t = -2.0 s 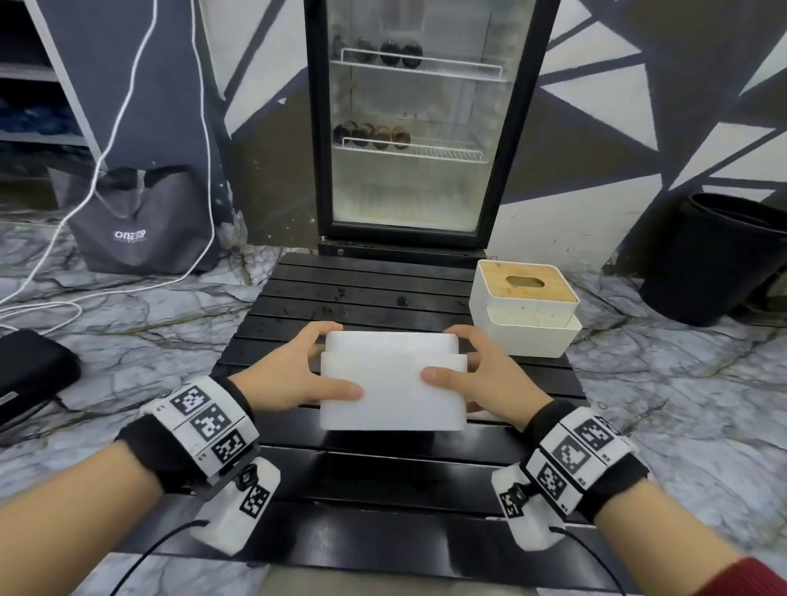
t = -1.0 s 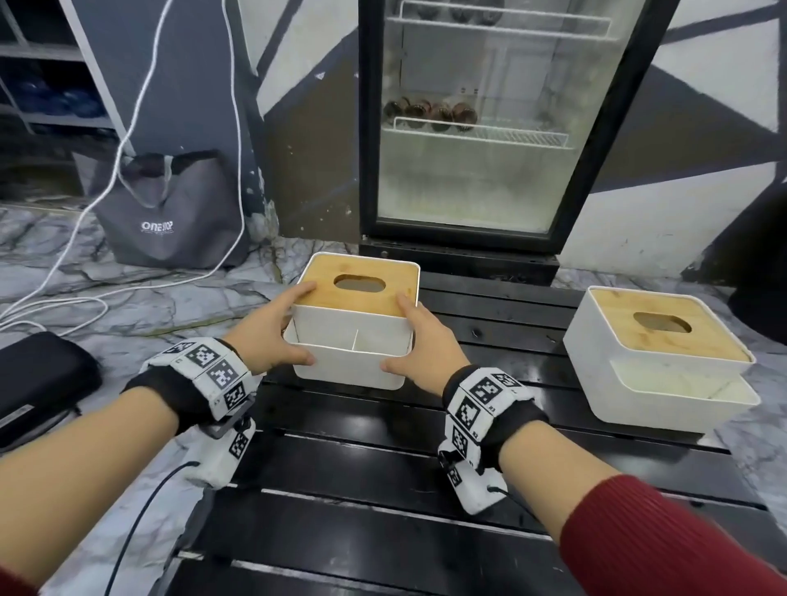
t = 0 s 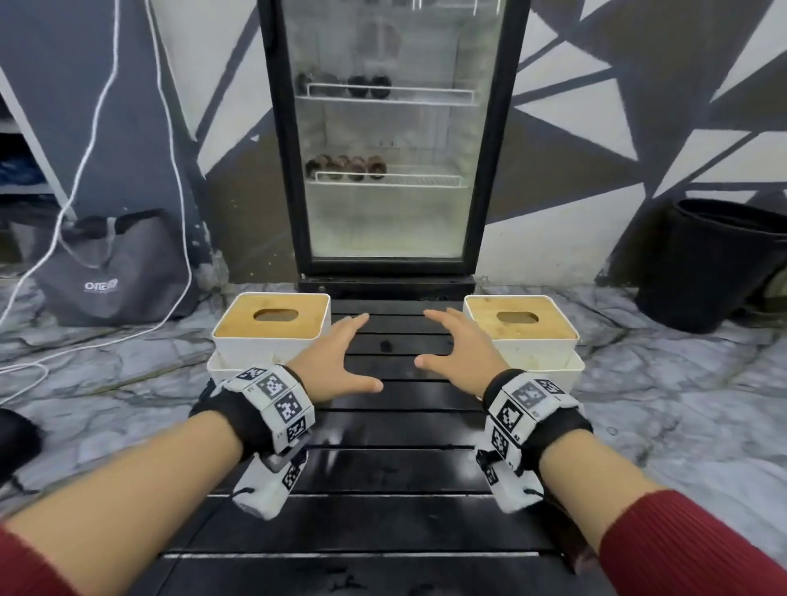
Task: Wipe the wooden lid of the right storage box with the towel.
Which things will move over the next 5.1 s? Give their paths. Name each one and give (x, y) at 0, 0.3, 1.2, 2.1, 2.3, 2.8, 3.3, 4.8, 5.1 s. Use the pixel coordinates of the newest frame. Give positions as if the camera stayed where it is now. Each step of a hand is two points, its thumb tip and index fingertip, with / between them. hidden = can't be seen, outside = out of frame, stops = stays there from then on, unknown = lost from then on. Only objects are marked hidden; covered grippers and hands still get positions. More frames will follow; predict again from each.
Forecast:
speckled white storage box with wooden lid: (523, 338) (518, 348) (510, 349) (407, 456) (402, 467) (400, 474) (398, 463) (357, 484) (357, 485)
brown towel: (568, 541) (568, 541) (568, 541) (568, 541) (568, 541) (568, 541) (549, 501) (388, 458) (387, 445)
left hand: (384, 384)/(367, 312) (492, 395)/(472, 323) (497, 376)/(471, 317) (362, 540)/(348, 425) (350, 561)/(338, 440) (372, 512)/(353, 424) (377, 421)/(332, 383) (314, 445)/(285, 395) (314, 444)/(284, 395)
right hand: (413, 359)/(424, 308) (523, 376)/(537, 328) (543, 379)/(566, 324) (449, 538)/(478, 439) (442, 562)/(471, 455) (483, 509)/(498, 442) (533, 515)/(537, 463) (391, 448)/(375, 423) (392, 435)/(377, 409)

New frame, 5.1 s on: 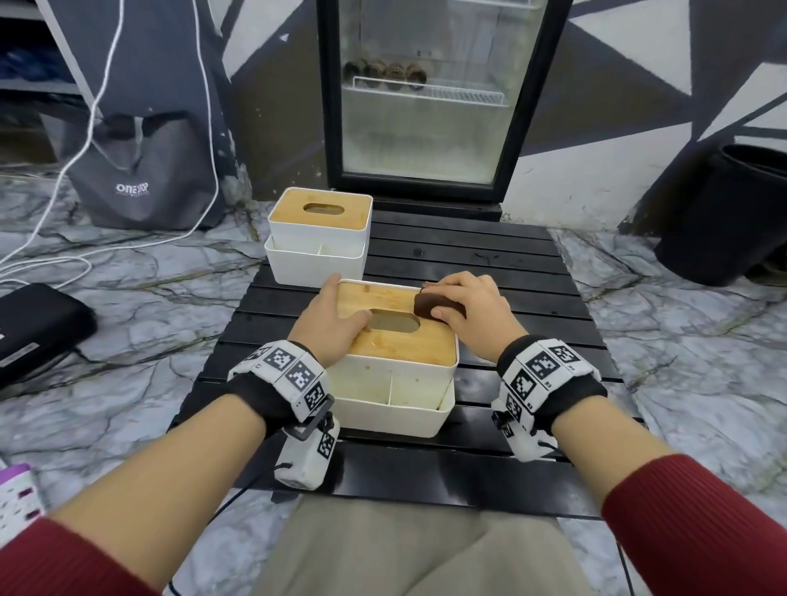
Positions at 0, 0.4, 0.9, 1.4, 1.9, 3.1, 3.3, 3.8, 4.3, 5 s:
speckled white storage box with wooden lid: (391, 358) (390, 358) (389, 358) (390, 358) (399, 337) (413, 338) stops
brown towel: (434, 305) (427, 339) (427, 322) (427, 301) (449, 302) (447, 298) (446, 285) (451, 299) (447, 333) (446, 283)
left hand: (365, 309)/(336, 271) (364, 309)/(335, 272) (366, 309)/(337, 270) (366, 309)/(335, 271) (397, 302)/(356, 270) (419, 318)/(403, 279) (417, 315)/(401, 277) (415, 313)/(396, 273) (417, 313)/(392, 268) (416, 313)/(392, 268)
right hand: (434, 305)/(420, 285) (427, 341)/(408, 318) (428, 325)/(411, 302) (427, 303)/(413, 285) (447, 304)/(453, 283) (441, 301)/(429, 282) (441, 289)/(431, 273) (448, 303)/(434, 283) (442, 336)/(427, 314) (443, 288)/(431, 267)

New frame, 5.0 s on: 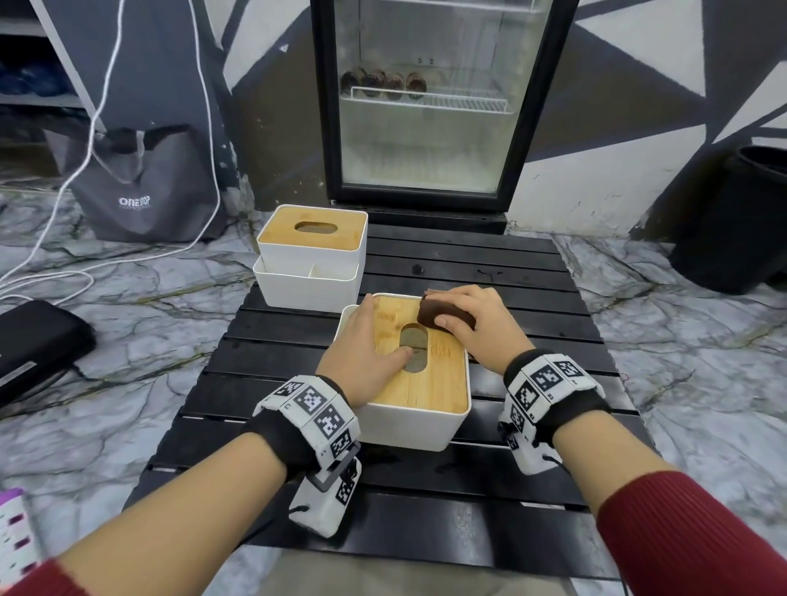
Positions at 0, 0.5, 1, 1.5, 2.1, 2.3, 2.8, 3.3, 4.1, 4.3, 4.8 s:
brown towel: (441, 312) (452, 320) (455, 381) (455, 397) (460, 340) (462, 338) (452, 393) (458, 342) (442, 379) (438, 388) (424, 387)
left hand: (410, 343)/(385, 293) (397, 337)/(365, 296) (395, 349)/(353, 288) (390, 341)/(361, 294) (389, 340)/(363, 293) (390, 340)/(362, 293) (389, 340)/(363, 294) (390, 339)/(364, 293) (410, 349)/(370, 309) (395, 347)/(356, 313) (400, 340)/(381, 298)
right hand: (439, 315)/(426, 293) (448, 322)/(450, 296) (448, 380)/(442, 357) (448, 399)/(431, 375) (454, 344)/(444, 323) (458, 341)/(447, 320) (447, 395)/(428, 366) (453, 345)/(438, 322) (431, 383)/(429, 363) (432, 390)/(420, 364) (418, 393)/(406, 366)

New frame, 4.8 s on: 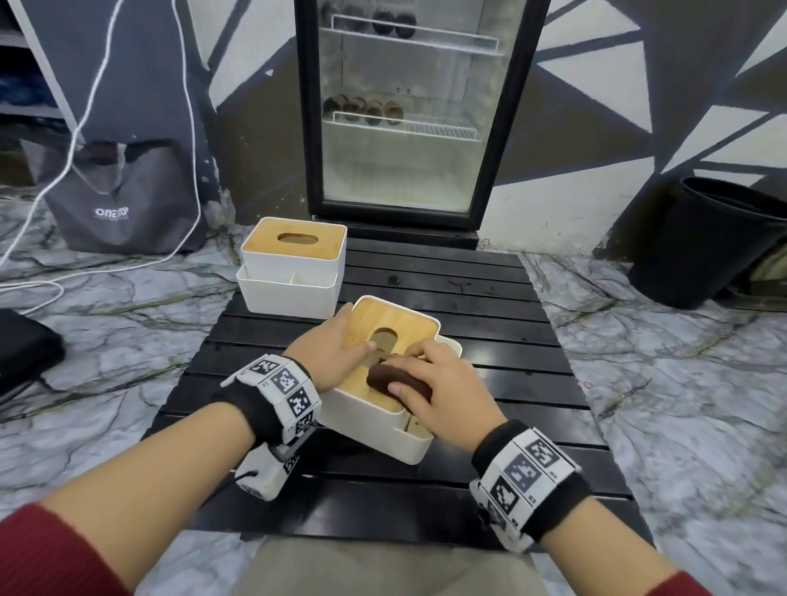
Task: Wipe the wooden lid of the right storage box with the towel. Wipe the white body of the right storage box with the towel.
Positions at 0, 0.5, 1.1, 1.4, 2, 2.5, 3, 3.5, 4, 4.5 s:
brown towel: (395, 380) (419, 327) (384, 391) (396, 373) (421, 328) (430, 343) (478, 385) (508, 418) (502, 416) (499, 416)
left hand: (374, 340)/(358, 303) (372, 341)/(358, 310) (372, 341)/(358, 307) (374, 343)/(357, 306) (375, 340)/(360, 309) (373, 354)/(331, 318) (378, 342)/(341, 303) (376, 344)/(345, 304) (466, 395)/(449, 328) (467, 386)/(453, 334)
right hand: (389, 384)/(378, 361) (417, 329)/(409, 312) (379, 396)/(368, 369) (391, 378)/(379, 352) (417, 326)/(408, 307) (423, 341)/(428, 329) (469, 373)/(458, 349) (504, 416)/(497, 398) (499, 422)/(493, 393) (501, 426)/(494, 394)

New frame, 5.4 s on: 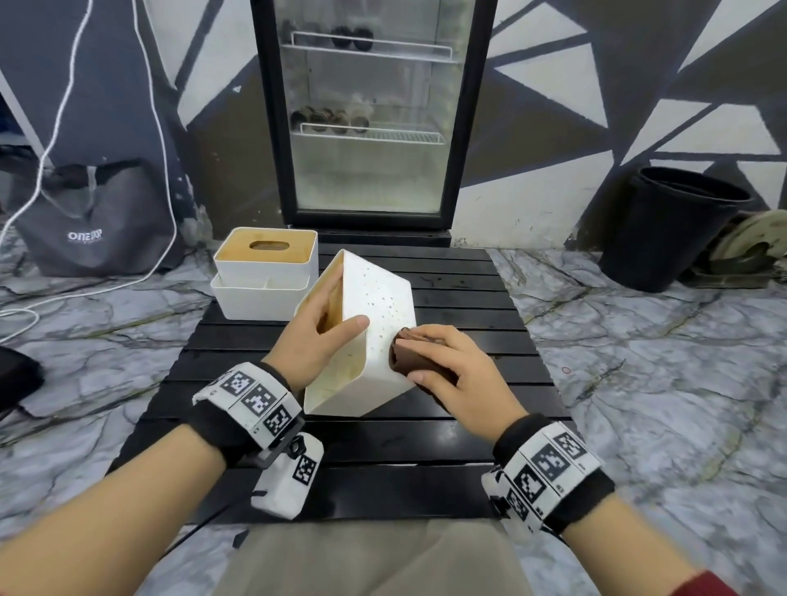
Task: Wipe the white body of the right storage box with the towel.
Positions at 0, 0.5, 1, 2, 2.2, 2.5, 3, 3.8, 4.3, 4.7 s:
brown towel: (412, 360) (408, 314) (423, 289) (363, 332) (368, 308) (380, 282) (420, 276) (357, 312) (364, 275) (399, 278)
left hand: (369, 316)/(349, 258) (353, 321)/(347, 266) (351, 327)/(348, 268) (334, 322)/(336, 271) (337, 329)/(340, 274) (344, 333)/(345, 275) (353, 331)/(356, 271) (350, 320)/(348, 270) (349, 331)/(352, 272) (339, 328)/(344, 272)
right hand: (411, 373)/(398, 340) (410, 327)/(397, 299) (418, 287)/(409, 265) (366, 340)/(352, 311) (375, 320)/(360, 291) (384, 293)/(372, 266) (418, 280)/(410, 256) (361, 320)/(346, 290) (371, 285)/(359, 254) (398, 280)/(394, 259)

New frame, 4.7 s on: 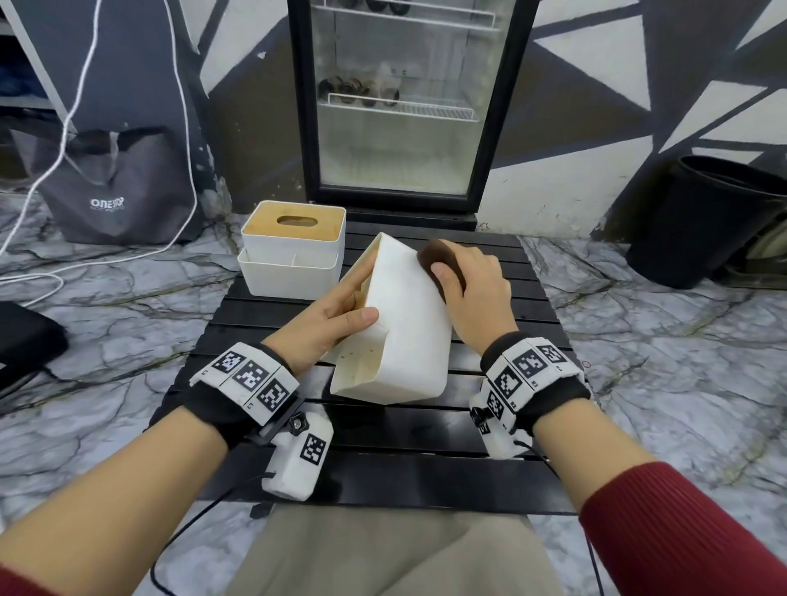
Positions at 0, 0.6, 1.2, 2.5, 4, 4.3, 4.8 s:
speckled white storage box with wooden lid: (391, 322) (385, 318) (391, 319) (401, 326) (399, 324) (403, 324) (407, 325)
brown towel: (439, 262) (429, 298) (399, 302) (458, 273) (449, 310) (464, 291) (476, 283)
left hand: (380, 311)/(385, 252) (381, 290)/(378, 245) (383, 293)/(388, 247) (393, 320)/(398, 252) (381, 314)/(391, 272) (385, 310)/(402, 270) (387, 311)/(407, 271)
right hand: (439, 263)/(434, 241) (431, 307)/(419, 280) (404, 313)/(391, 278) (458, 273)/(449, 250) (442, 318)/(435, 289) (456, 291)/(453, 268) (472, 274)/(466, 265)

